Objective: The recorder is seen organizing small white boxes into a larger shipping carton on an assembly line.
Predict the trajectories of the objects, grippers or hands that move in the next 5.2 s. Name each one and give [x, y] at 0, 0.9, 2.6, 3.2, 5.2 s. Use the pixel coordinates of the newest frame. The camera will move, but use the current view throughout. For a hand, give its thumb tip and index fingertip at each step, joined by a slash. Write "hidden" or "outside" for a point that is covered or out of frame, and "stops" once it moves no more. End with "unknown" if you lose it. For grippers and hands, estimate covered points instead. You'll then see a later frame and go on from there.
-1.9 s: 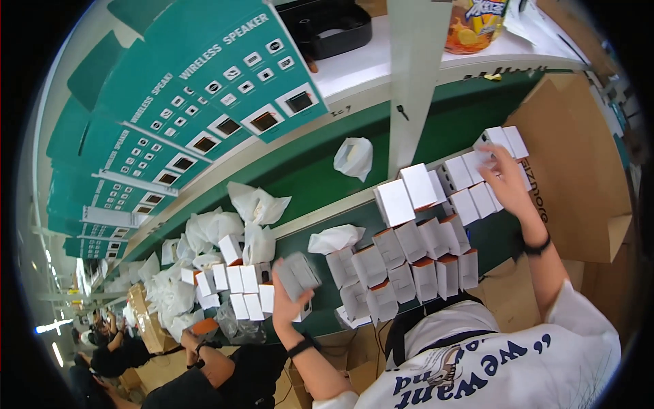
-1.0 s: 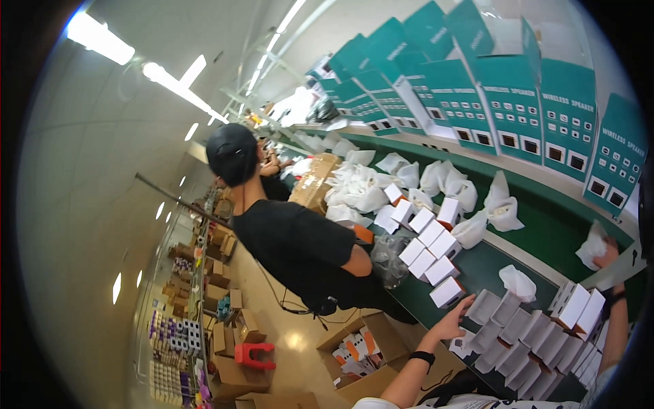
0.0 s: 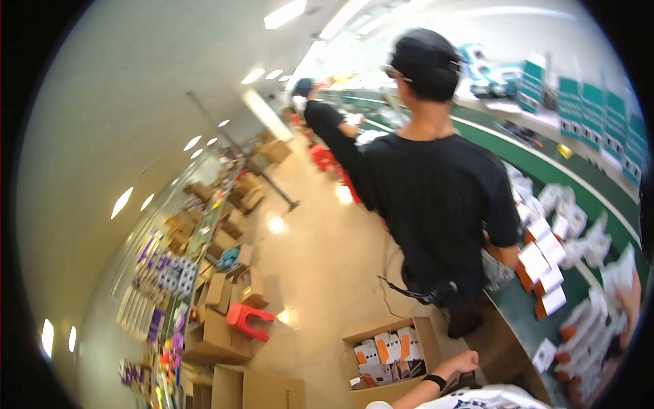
pair of speakers in white bags: [596, 242] [596, 242] [596, 245] [594, 252] [570, 262]
pair of speakers in white bags: [570, 213] [570, 213] [570, 213] [570, 213] [569, 229]
left hand: [476, 365]/[472, 363] [442, 371]/[437, 366] [502, 370]/[503, 368] [495, 373]/[495, 373] [559, 300]/[566, 301]

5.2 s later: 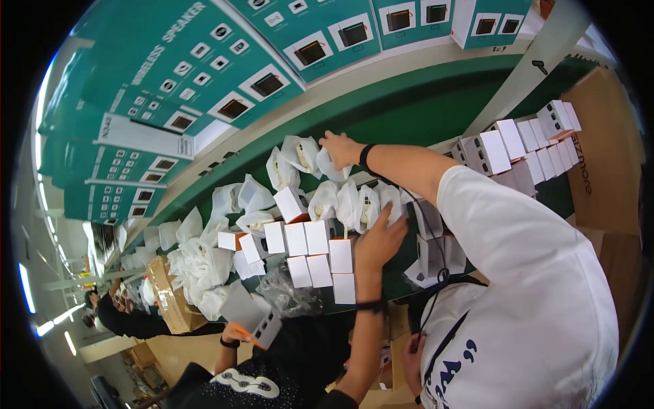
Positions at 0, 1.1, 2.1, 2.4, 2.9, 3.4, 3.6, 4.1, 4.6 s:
pair of speakers in white bags: [319, 158] [317, 152] [375, 198] [386, 213] [393, 206] [399, 218] [402, 224] stops
speaker in white bag: [282, 170] [282, 170] [282, 170] [282, 170] [282, 170] [282, 170] [310, 168] [332, 158] [447, 153]
left hand: [390, 230]/[399, 219] [364, 358]/[365, 343] [416, 349]/[418, 342] [412, 350]/[414, 342] [413, 344]/[415, 337] [409, 330]/[410, 321] [417, 328]/[398, 326] [336, 296]/[323, 286] [353, 260]/[370, 247]
right hand: [344, 164]/[329, 142] [325, 167]/[308, 146] [394, 214]/[375, 174] [399, 226]/[381, 179] [398, 223]/[394, 186] [321, 161]/[308, 131] [308, 168]/[302, 141] [332, 151]/[324, 134] [431, 140]/[426, 135]

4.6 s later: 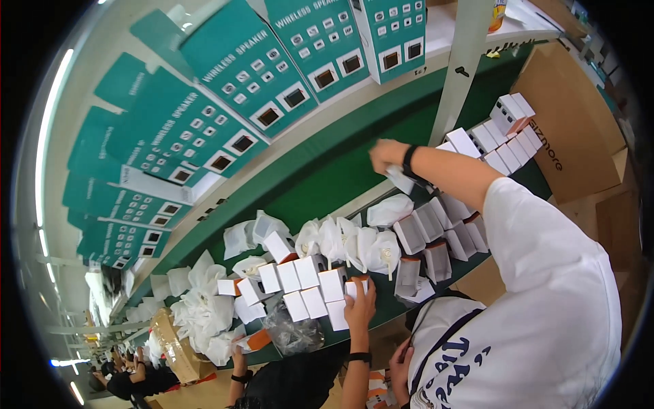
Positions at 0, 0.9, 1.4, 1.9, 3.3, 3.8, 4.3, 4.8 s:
speaker in white bag: [399, 178] hidden hidden hidden hidden [415, 187] stops
speaker in white bag: [270, 227] [270, 227] [269, 224] [256, 237] [255, 234] [285, 199] [378, 330] [388, 314]
speaker in white bag: [240, 238] [240, 238] [240, 238] [240, 238] [240, 242] [257, 208] [363, 331] [382, 301]
left hand: [343, 295]/[357, 280] [419, 343]/[417, 336] [430, 347]/[418, 337] [414, 347]/[408, 339] [427, 348]/[418, 341] [420, 351]/[416, 344] [394, 363]/[402, 366] [389, 364]/[395, 361]
right hand: [389, 171]/[385, 168] [288, 221]/[286, 205] [272, 238]/[278, 207] [254, 230]/[262, 221] [249, 232]/[244, 233] [276, 209]/[271, 196] [399, 321]/[371, 311] [402, 316]/[380, 313]

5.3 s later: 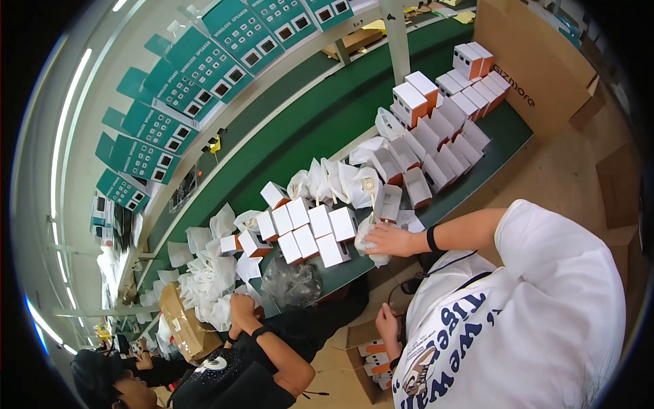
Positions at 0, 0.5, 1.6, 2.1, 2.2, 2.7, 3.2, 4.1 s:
open white and orange box: [417, 188] [417, 188] [417, 188] [427, 213] [421, 239] [407, 309] [396, 299] [418, 282]
left hand: [384, 303]/[391, 304] [413, 274]/[410, 269] [452, 267]/[450, 265] [449, 231]/[421, 226] [440, 250]/[411, 250] [420, 314]/[393, 334] [404, 308]/[372, 314] [418, 278]/[370, 264]
right hand: [383, 248]/[366, 250] [444, 231]/[446, 216] [447, 223]/[427, 207] [463, 224]/[446, 228] [454, 228]/[437, 230] [396, 259]/[379, 235] [407, 250]/[386, 244] [384, 242]/[369, 216]

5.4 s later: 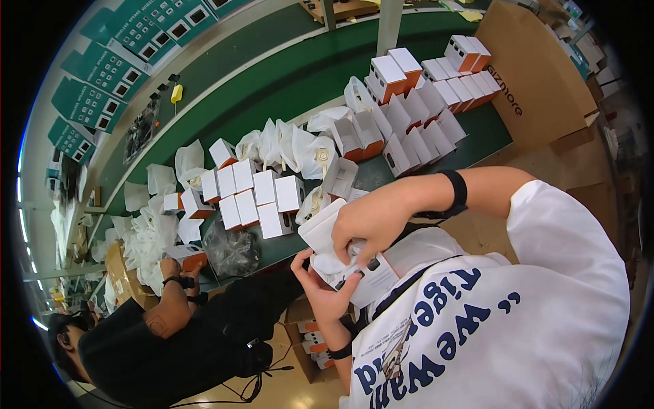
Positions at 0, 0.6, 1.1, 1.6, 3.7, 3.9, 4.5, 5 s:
open white and orange box: [358, 271] [349, 269] [341, 291] [349, 289] [346, 287] [333, 300] [306, 326] [306, 331]
speaker in white bag: [335, 262] [333, 255] [312, 285] [325, 282] [322, 297] [314, 310] [285, 330] [289, 342]
small paper leaflet: hidden hidden [353, 209] [355, 207] [350, 298] hidden hidden hidden
left hand: [359, 273]/[306, 249] [354, 278]/[302, 256] [330, 304]/[287, 291] [340, 302]/[298, 282] [353, 297]/[302, 281] [345, 308]/[296, 296] [312, 333]/[274, 338] [318, 342]/[287, 356]
right hand: [367, 267]/[360, 264] [315, 197]/[316, 193] [362, 217]/[358, 197] [359, 207]/[365, 196] [357, 300]/[348, 295] [354, 306]/[340, 305] [237, 243]/[238, 243] [241, 261]/[240, 261]

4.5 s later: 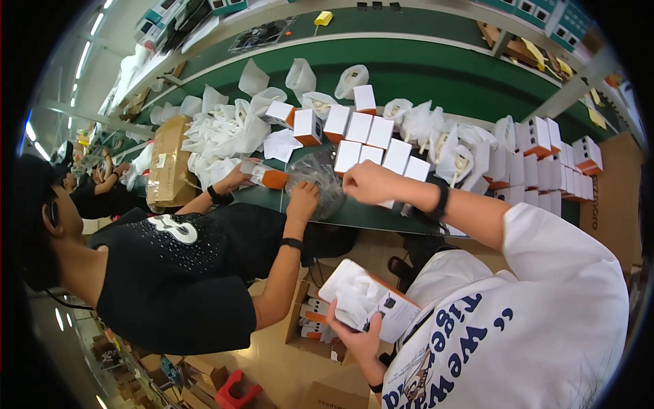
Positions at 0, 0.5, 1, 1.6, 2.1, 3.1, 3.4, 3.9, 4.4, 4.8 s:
open white and orange box: [376, 305] [376, 312] [374, 303] [378, 305] [389, 315] [421, 308] [434, 300] [441, 292] stops
speaker in white bag: [357, 300] [349, 314] [353, 308] [363, 304] [385, 320] [413, 308] [425, 302] hidden hidden hidden
short black cable: hidden hidden [294, 167] [337, 252] [373, 315] [404, 294] [422, 282] hidden hidden hidden
left hand: [377, 314]/[332, 300] [376, 324]/[332, 322] [375, 317]/[327, 316] [385, 316]/[333, 309] [404, 324]/[351, 310] [420, 319]/[384, 304] [433, 308]/[411, 292] [442, 292]/[419, 283] [427, 282]/[424, 271] [414, 281]/[416, 275]
right hand: [350, 189]/[348, 190] [314, 203]/[312, 202] [307, 176]/[310, 171] [350, 253]/[342, 244] [390, 314]/[378, 310] [427, 284]/[410, 263] [435, 285]/[414, 259] [446, 277]/[433, 275] [444, 282]/[436, 273] [436, 279]/[426, 273]

